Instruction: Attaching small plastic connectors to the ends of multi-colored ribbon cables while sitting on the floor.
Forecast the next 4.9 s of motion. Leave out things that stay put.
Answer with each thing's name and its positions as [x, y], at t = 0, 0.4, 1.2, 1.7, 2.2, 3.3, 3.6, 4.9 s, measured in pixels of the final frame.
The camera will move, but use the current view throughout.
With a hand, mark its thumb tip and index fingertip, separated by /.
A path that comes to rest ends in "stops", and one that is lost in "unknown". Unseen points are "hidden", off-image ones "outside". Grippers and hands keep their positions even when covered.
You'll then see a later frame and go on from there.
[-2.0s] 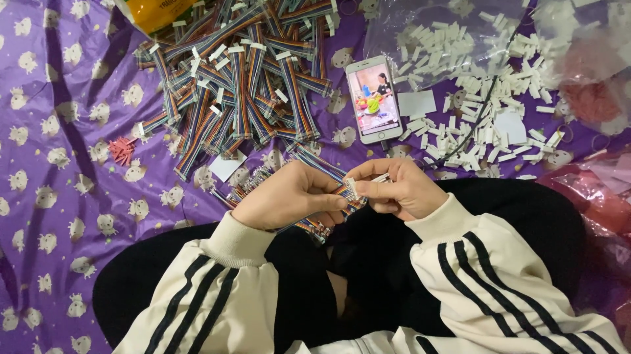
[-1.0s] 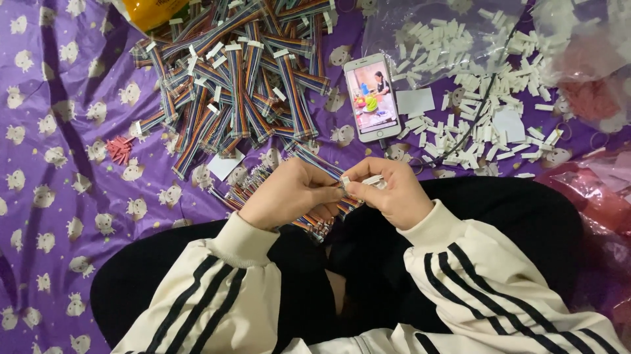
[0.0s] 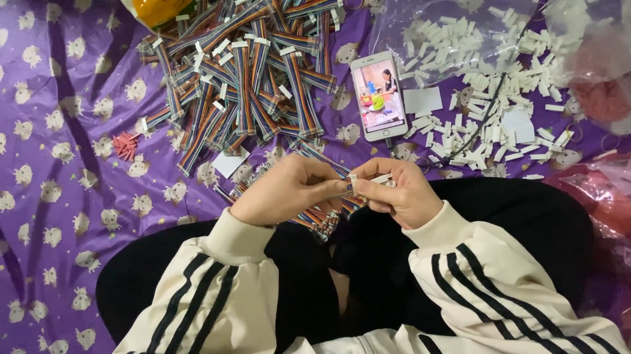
multi-colored ribbon cable: [337, 185] [338, 186] [339, 183] [340, 180] [343, 173] [348, 170] [338, 163] hidden
small white plastic connector: [353, 182] [354, 184] [355, 182] [355, 177] [364, 172] [361, 168] [364, 160] hidden
handful of white connectors: [383, 180] [382, 181] [383, 180] [382, 180] [390, 173] [388, 169] [398, 165] hidden
left hand: [341, 186]/[346, 195] [333, 179]/[336, 195] [338, 189]/[334, 199] [337, 185]/[341, 197] [345, 183]/[341, 178] [353, 176]/[342, 181] [323, 183]/[321, 155] [326, 155]/[324, 133]
right hand: [354, 183]/[353, 179] [354, 185]/[355, 181] [355, 181]/[354, 175] [354, 177]/[354, 171] [363, 169]/[359, 164] [362, 166]/[356, 157] [368, 156]/[366, 154] [358, 194]/[372, 194]

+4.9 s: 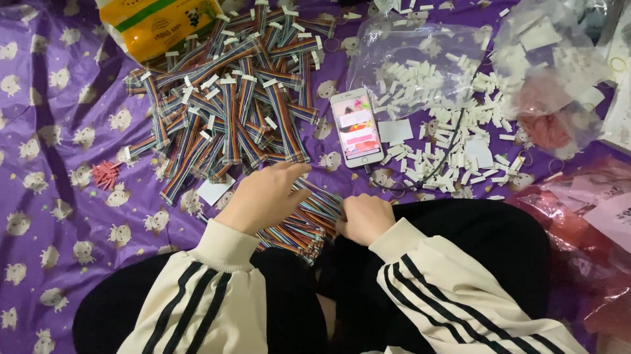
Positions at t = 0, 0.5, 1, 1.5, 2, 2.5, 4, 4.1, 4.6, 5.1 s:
multi-colored ribbon cable: hidden [330, 184] [310, 175] [310, 154] [323, 151] [311, 147] [305, 156] [304, 155] [312, 152] [318, 155]
handful of white connectors: hidden hidden [375, 201] [353, 210] [363, 205] [355, 209] [357, 204] [356, 205] [363, 201] [361, 204]
left hand: [309, 189]/[308, 169] [322, 186]/[319, 207] [326, 220]/[322, 209] [319, 167]/[322, 177] [340, 195]/[355, 193] [332, 180]/[325, 191] [332, 174]/[340, 179] [330, 171]/[338, 174] [341, 180]/[347, 188] [336, 176]/[341, 191]
right hand: [340, 225]/[353, 226] [350, 181]/[357, 197] [344, 186]/[347, 203] [336, 184]/[346, 204] [347, 186]/[356, 210] [341, 187]/[344, 213] [332, 205]/[337, 216] [332, 206]/[337, 217] [336, 202]/[343, 217] [333, 205]/[345, 219]

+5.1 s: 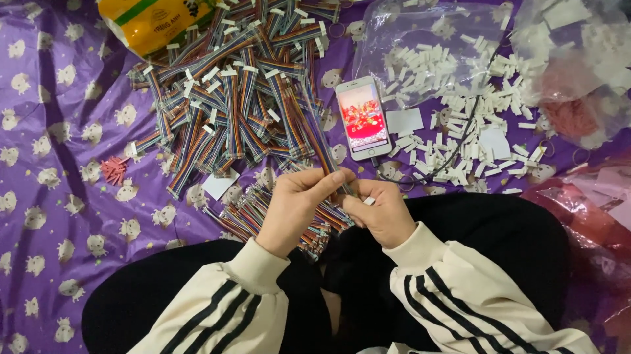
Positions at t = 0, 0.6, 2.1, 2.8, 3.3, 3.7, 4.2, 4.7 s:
multi-colored ribbon cable: [321, 149] [310, 173] [328, 231] [327, 231] [323, 235] [321, 231] [335, 206] [322, 191]
handful of white connectors: [369, 201] [358, 210] hidden hidden [371, 199] [369, 198] [365, 197] [363, 197]
left hand: [342, 173]/[346, 188] [300, 142]/[316, 154] [357, 198]/[357, 209] [357, 201]/[358, 211] [354, 196]/[351, 212] [353, 194]/[351, 206] [345, 185]/[348, 187] [337, 185]/[338, 183]
right hand: [338, 201]/[351, 217] [329, 217]/[333, 224] [351, 171]/[345, 184] [352, 174]/[366, 204] [356, 166]/[340, 188] [345, 174]/[340, 177] [361, 160]/[347, 177] [357, 181]/[347, 161]

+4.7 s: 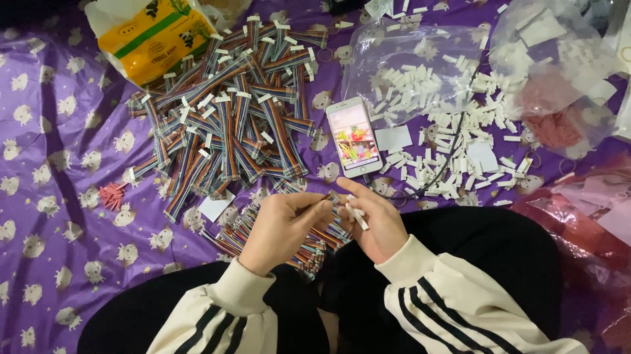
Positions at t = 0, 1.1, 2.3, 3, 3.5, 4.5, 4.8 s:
multi-colored ribbon cable: [315, 211] [312, 220] [311, 223] [296, 243] [292, 247] [300, 240] [308, 234]
small white plastic connector: hidden [333, 205] [333, 212] [336, 215] [332, 218] [328, 223] [328, 223]
handful of white connectors: [357, 215] hidden [361, 236] [369, 232] [368, 235] hidden hidden
left hand: [329, 205]/[331, 204] [326, 214]/[333, 216] [325, 220]/[331, 222] [326, 230]/[326, 238] [321, 232]/[322, 242] [318, 234]/[321, 244] [318, 236]/[322, 246]
right hand: [350, 201]/[341, 181] [336, 214]/[326, 199] [336, 221]/[326, 210] [346, 218]/[333, 207] [339, 223]/[329, 209] [333, 225]/[329, 213] [332, 225]/[330, 216]

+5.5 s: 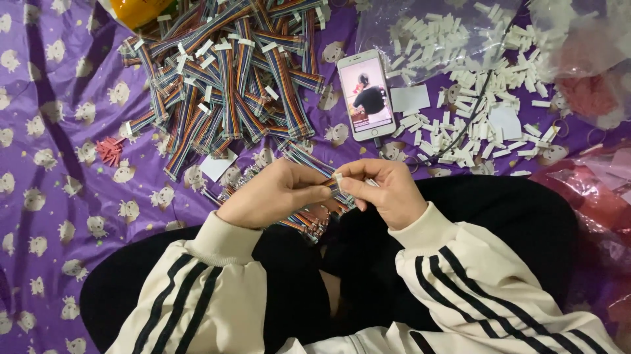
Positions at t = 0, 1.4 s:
left hand: [326, 191]/[332, 202] [324, 190]/[312, 199]

